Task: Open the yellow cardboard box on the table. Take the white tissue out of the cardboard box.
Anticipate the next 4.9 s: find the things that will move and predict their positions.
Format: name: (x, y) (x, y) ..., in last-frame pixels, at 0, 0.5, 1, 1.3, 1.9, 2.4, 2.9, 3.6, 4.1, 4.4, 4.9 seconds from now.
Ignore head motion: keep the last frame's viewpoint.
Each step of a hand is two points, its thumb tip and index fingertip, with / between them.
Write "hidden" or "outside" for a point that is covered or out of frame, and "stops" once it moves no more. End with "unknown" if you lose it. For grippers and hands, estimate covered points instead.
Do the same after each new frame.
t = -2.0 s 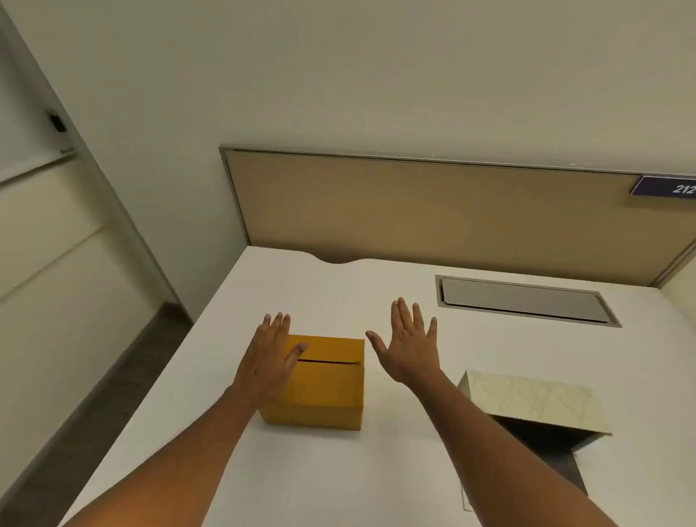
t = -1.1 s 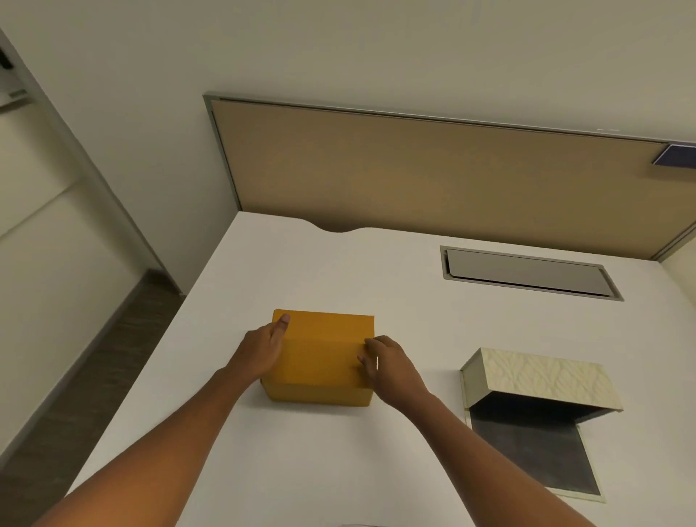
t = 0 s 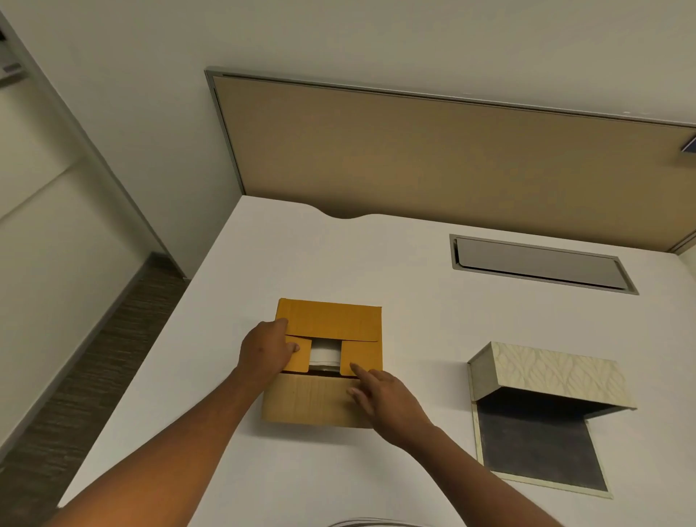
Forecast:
yellow cardboard box: (324, 362) (323, 361) (324, 350) (325, 346) (326, 350) (332, 351) (330, 350) (326, 349) stops
left hand: (300, 342)/(285, 333) (295, 326)/(287, 306) (303, 276)/(280, 269) (307, 285)/(287, 266) (333, 303)/(300, 290) (330, 325)/(297, 285) (312, 317)/(302, 282) (256, 331)/(255, 309) (260, 328)/(259, 315) (271, 323)/(261, 305) (317, 358)/(315, 311)
right hand: (351, 387)/(349, 364) (339, 382)/(336, 356) (339, 382)/(336, 358) (339, 381)/(336, 357) (344, 374)/(348, 351) (403, 365)/(413, 357) (381, 365)/(393, 387) (381, 364)/(387, 384) (382, 364)/(386, 384) (381, 363)/(391, 382) (358, 354)/(371, 333)

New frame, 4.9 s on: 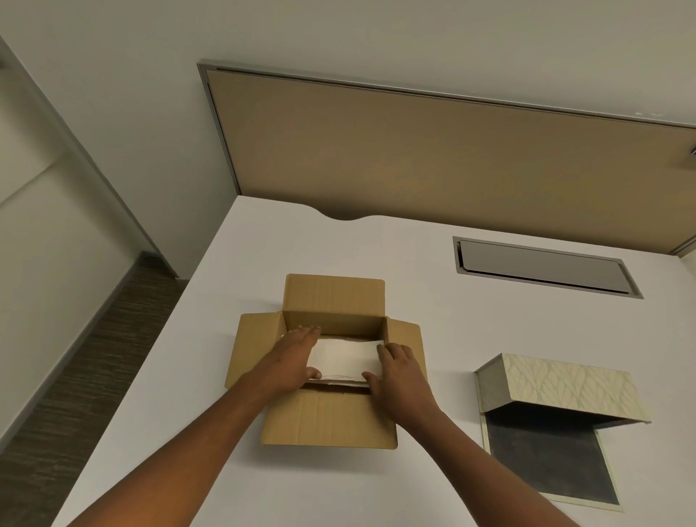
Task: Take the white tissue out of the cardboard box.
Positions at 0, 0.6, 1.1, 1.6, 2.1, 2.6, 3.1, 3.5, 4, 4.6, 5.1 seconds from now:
stack of white tissues: (336, 360) (331, 358) (331, 360) (333, 363) (330, 365) (329, 366) (335, 361) (331, 358) (341, 351) (348, 335) (374, 347)
left hand: (322, 372)/(319, 322) (309, 379)/(320, 342) (303, 378)/(316, 344) (305, 379)/(314, 341) (306, 382)/(317, 342) (305, 382)/(315, 348) (313, 377)/(323, 342) (310, 373)/(319, 339) (313, 367)/(324, 330) (313, 354)/(326, 310) (333, 368)/(333, 309)
right hand: (365, 369)/(377, 345) (346, 371)/(355, 347) (353, 377)/(353, 345) (352, 379)/(354, 342) (351, 387)/(351, 350) (349, 389)/(348, 356) (343, 377)/(340, 356) (339, 379)/(335, 353) (362, 367)/(357, 342) (377, 346)/(376, 323) (407, 348)/(415, 313)

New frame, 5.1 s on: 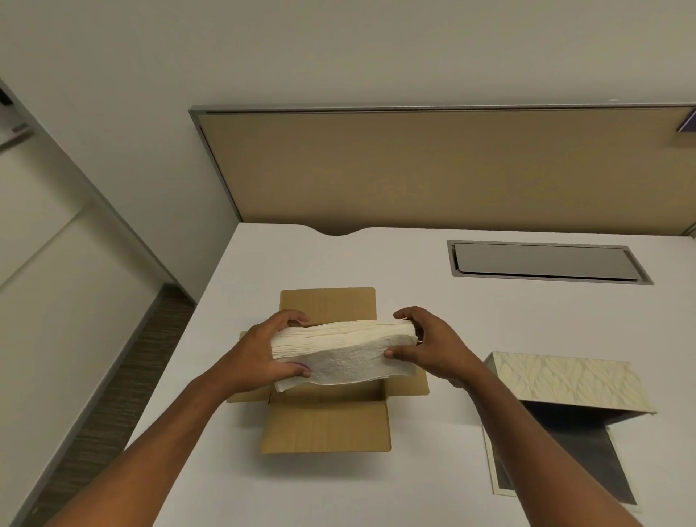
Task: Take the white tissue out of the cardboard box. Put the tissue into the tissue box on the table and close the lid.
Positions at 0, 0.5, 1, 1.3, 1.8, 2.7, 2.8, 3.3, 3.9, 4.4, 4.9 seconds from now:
stack of white tissues: (344, 352) (418, 378) (533, 415) (592, 454) (582, 462) (567, 444) (566, 444) (577, 444) stops
left hand: (312, 375)/(309, 320) (366, 372)/(350, 338) (469, 397)/(461, 374) (522, 423)/(511, 411) (531, 442)/(505, 428) (522, 425)/(499, 422) (522, 426)/(494, 422) (551, 461)/(494, 409) (521, 471)/(525, 423) (522, 466)/(519, 428) (520, 463)/(521, 426)
right hand: (383, 352)/(392, 318) (458, 359)/(464, 337) (562, 381)/(571, 351) (622, 429)/(621, 414) (620, 461)/(624, 464) (602, 438)/(605, 443) (601, 438)/(608, 438) (605, 443)/(624, 419) (609, 493)/(601, 433) (610, 478)/(602, 435) (613, 476)/(603, 436)

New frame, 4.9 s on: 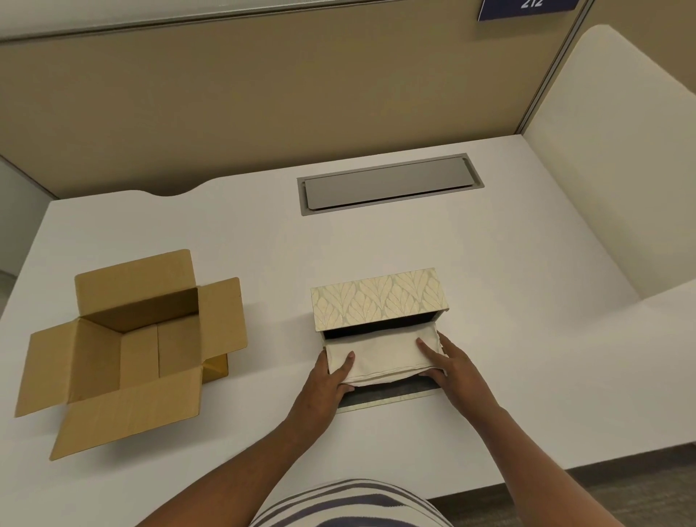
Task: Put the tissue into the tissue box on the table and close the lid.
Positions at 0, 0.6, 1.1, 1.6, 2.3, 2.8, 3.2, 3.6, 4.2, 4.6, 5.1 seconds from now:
stack of white tissues: (384, 354) (389, 368) (389, 368) (389, 368) (389, 368) (389, 368) (389, 368) (389, 368) (389, 368) hidden hidden
cream patterned tissue box: (380, 321) (380, 321) (376, 318) (375, 324) (380, 333) (380, 332) (380, 333) (381, 335) (382, 349) (385, 356) (389, 364)
left hand: (348, 382)/(349, 349) (315, 353)/(303, 333) (328, 304)/(323, 279) (332, 323)/(328, 296) (370, 424)/(325, 309) (362, 406)/(331, 310) (358, 403)/(334, 313) (370, 367)/(324, 308) (342, 362)/(329, 329) (347, 399)/(341, 371) (343, 421)/(343, 399)
right hand: (426, 369)/(419, 338) (426, 364)/(451, 316) (405, 298)/(412, 263) (409, 317)/(413, 279) (413, 329)/(417, 286) (412, 326)/(416, 284) (412, 328)/(417, 286) (413, 331)/(417, 289) (419, 354)/(422, 312) (425, 384)/(426, 342) (436, 396)/(431, 365)

